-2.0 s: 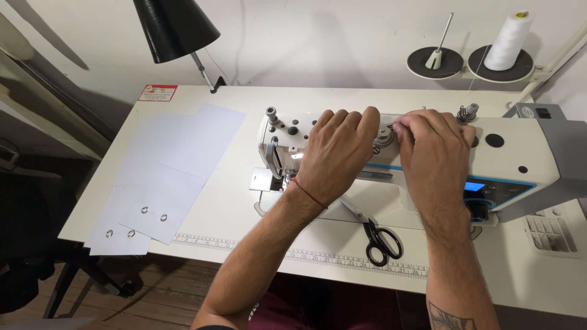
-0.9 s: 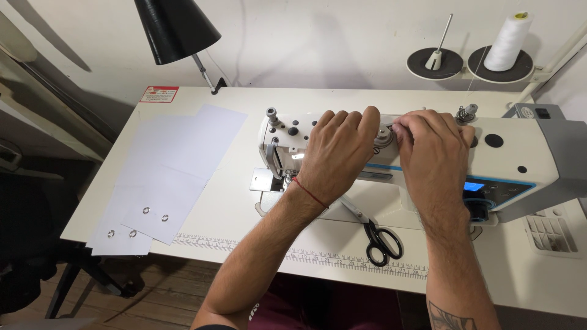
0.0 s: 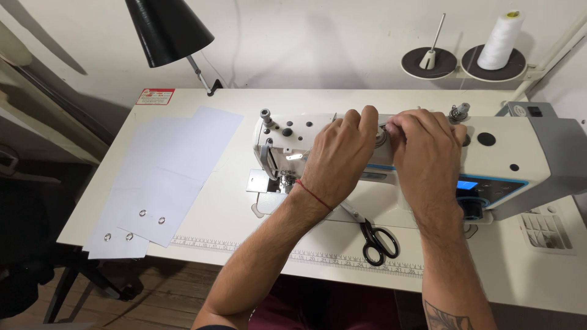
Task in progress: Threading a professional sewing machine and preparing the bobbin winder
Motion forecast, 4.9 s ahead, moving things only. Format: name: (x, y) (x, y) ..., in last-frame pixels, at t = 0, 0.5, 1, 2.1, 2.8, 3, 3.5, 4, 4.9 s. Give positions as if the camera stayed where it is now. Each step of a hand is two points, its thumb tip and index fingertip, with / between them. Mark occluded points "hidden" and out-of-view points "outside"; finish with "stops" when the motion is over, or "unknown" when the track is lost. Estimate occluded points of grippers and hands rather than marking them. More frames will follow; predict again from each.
left hand: (358, 138)/(368, 134) (338, 145)/(346, 129) stops

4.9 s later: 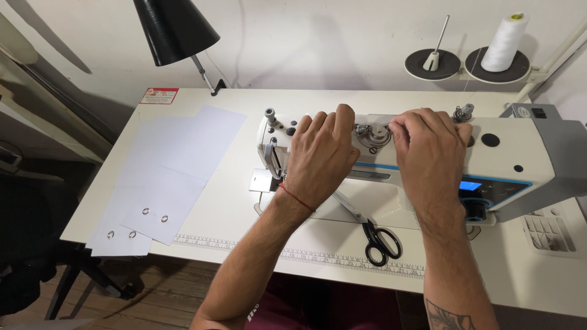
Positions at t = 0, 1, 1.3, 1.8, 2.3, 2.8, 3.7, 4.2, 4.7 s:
right hand: (388, 122)/(397, 125) (387, 120)/(397, 124) (389, 123)/(395, 123) (394, 124)/(397, 112) (394, 176)/(399, 178) (322, 291)/(319, 292) (325, 273)/(321, 268) (324, 273)/(321, 269) (375, 231)/(403, 201)

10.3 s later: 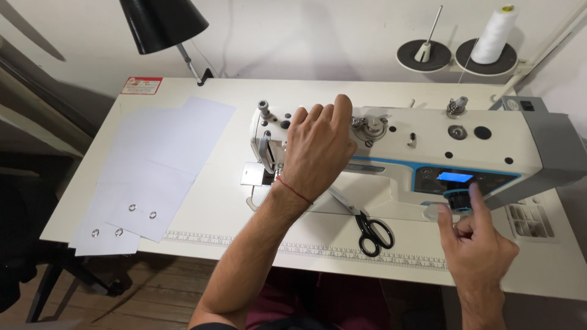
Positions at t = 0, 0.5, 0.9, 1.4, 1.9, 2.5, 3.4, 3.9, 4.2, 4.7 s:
left hand: (334, 135)/(341, 123) (335, 137)/(340, 124) (335, 138)/(339, 124) (333, 136)/(340, 124) (337, 136)/(341, 119) (334, 136)/(339, 118) (333, 136)/(339, 122) (332, 134)/(343, 119) (344, 134)/(354, 127) (345, 135)/(353, 128)
right hand: (441, 208)/(474, 187) (442, 208)/(479, 184) (439, 207)/(479, 182) (440, 206)/(481, 182) (437, 207)/(480, 181) (435, 209)/(481, 179) (429, 214)/(465, 191) stops

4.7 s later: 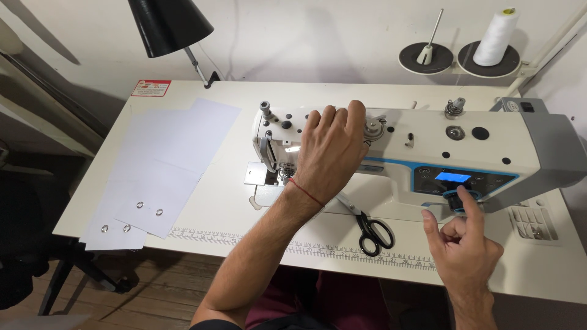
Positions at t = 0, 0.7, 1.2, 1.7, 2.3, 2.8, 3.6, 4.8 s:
right hand: (428, 212)/(463, 191) (354, 252)/(366, 230) (356, 250)/(371, 228) (360, 250)/(374, 227) (416, 142)/(420, 137) (388, 113)/(389, 116) (393, 114)/(390, 110) (398, 111)/(396, 105)

